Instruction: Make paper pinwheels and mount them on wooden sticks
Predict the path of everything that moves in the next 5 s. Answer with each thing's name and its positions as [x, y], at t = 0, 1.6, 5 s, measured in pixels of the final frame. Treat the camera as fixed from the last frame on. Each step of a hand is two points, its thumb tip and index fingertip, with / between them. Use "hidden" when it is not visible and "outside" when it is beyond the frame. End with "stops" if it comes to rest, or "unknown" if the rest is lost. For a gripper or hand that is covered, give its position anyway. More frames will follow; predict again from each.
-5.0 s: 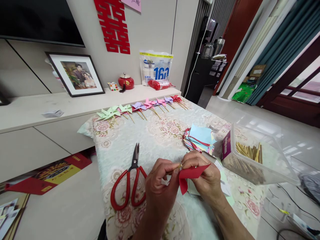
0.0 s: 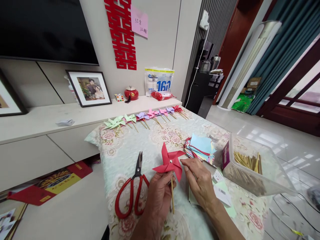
red paper pinwheel on a wooden stick: [170, 162] [155, 154] [127, 118]
left hand: [176, 172]/[172, 169] [162, 163]/[159, 164] unknown
right hand: [187, 167]/[180, 162] [168, 183]/[169, 189] [158, 162]/[152, 160]

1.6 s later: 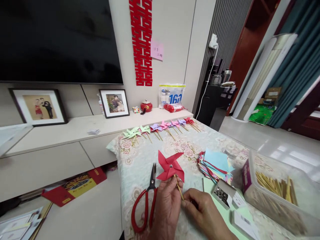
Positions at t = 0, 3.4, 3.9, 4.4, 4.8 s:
red paper pinwheel on a wooden stick: [170, 167] [143, 129] stops
right hand: [183, 199]/[184, 207] [173, 175]/[168, 172] [194, 171]/[188, 168] [192, 171]/[187, 169] [188, 174]/[184, 172]

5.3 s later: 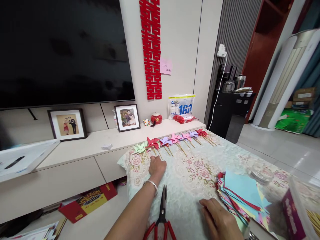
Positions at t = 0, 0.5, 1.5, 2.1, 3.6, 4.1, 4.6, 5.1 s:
light blue paper square: [241, 186] [241, 186] [240, 183] [241, 183] [202, 185] outside outside outside
red-handled scissors: [162, 223] [162, 223] [162, 223] [162, 223] [155, 217] [150, 216] stops
left hand: [163, 163]/[161, 160] [175, 170]/[169, 160] [213, 215]/[209, 202] [214, 217]/[211, 204] outside/[174, 224] outside/[170, 226] outside outside
right hand: [204, 207]/[200, 208] [207, 206]/[201, 205] [248, 200]/[238, 192] [245, 203]/[234, 197] [214, 215]/[207, 200] outside outside outside

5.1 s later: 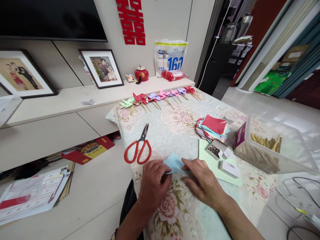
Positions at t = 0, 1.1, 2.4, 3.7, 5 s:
left hand: [167, 172]/[171, 172] [166, 165]/[163, 154] [173, 182]/[174, 168] [172, 187]/[175, 176] [166, 188]/[175, 171]
right hand: [187, 177]/[182, 162] [188, 171]/[179, 165] [176, 185]/[172, 172] [184, 179]/[180, 175] [198, 172]/[193, 158]

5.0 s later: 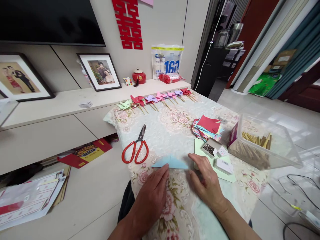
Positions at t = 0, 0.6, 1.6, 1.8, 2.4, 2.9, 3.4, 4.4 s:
light blue paper square: [170, 163] [182, 170] [179, 171] [180, 171] [180, 172] [179, 174] [176, 174] [174, 173]
left hand: [163, 186]/[171, 170] [171, 173]/[174, 175] [179, 178]/[180, 176] [179, 180]/[181, 177] [179, 176]/[180, 176] [178, 177]/[181, 175] [168, 179]/[168, 162] [172, 193]/[177, 180]
right hand: [193, 169]/[188, 156] [194, 181]/[184, 174] [186, 178]/[184, 180] [187, 177]/[188, 180] [187, 175]/[184, 173] [186, 174]/[180, 170] stops

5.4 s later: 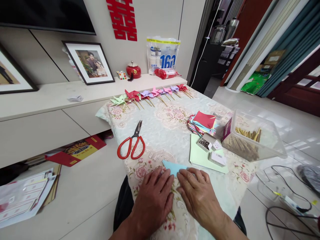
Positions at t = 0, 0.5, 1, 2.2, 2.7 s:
light blue paper square: [174, 167] [174, 168] [170, 168] [162, 184] [180, 208]
red-handled scissors: [134, 140] [134, 140] [134, 140] [134, 140] [150, 148]
left hand: [171, 191]/[176, 176] [171, 190]/[176, 177] [169, 191]/[175, 178] [158, 180]/[157, 181] [175, 205]/[176, 205]
right hand: [180, 185]/[176, 175] [184, 182]/[180, 174] [174, 164]/[174, 166] [154, 156]/[152, 155] [149, 156]/[156, 157]

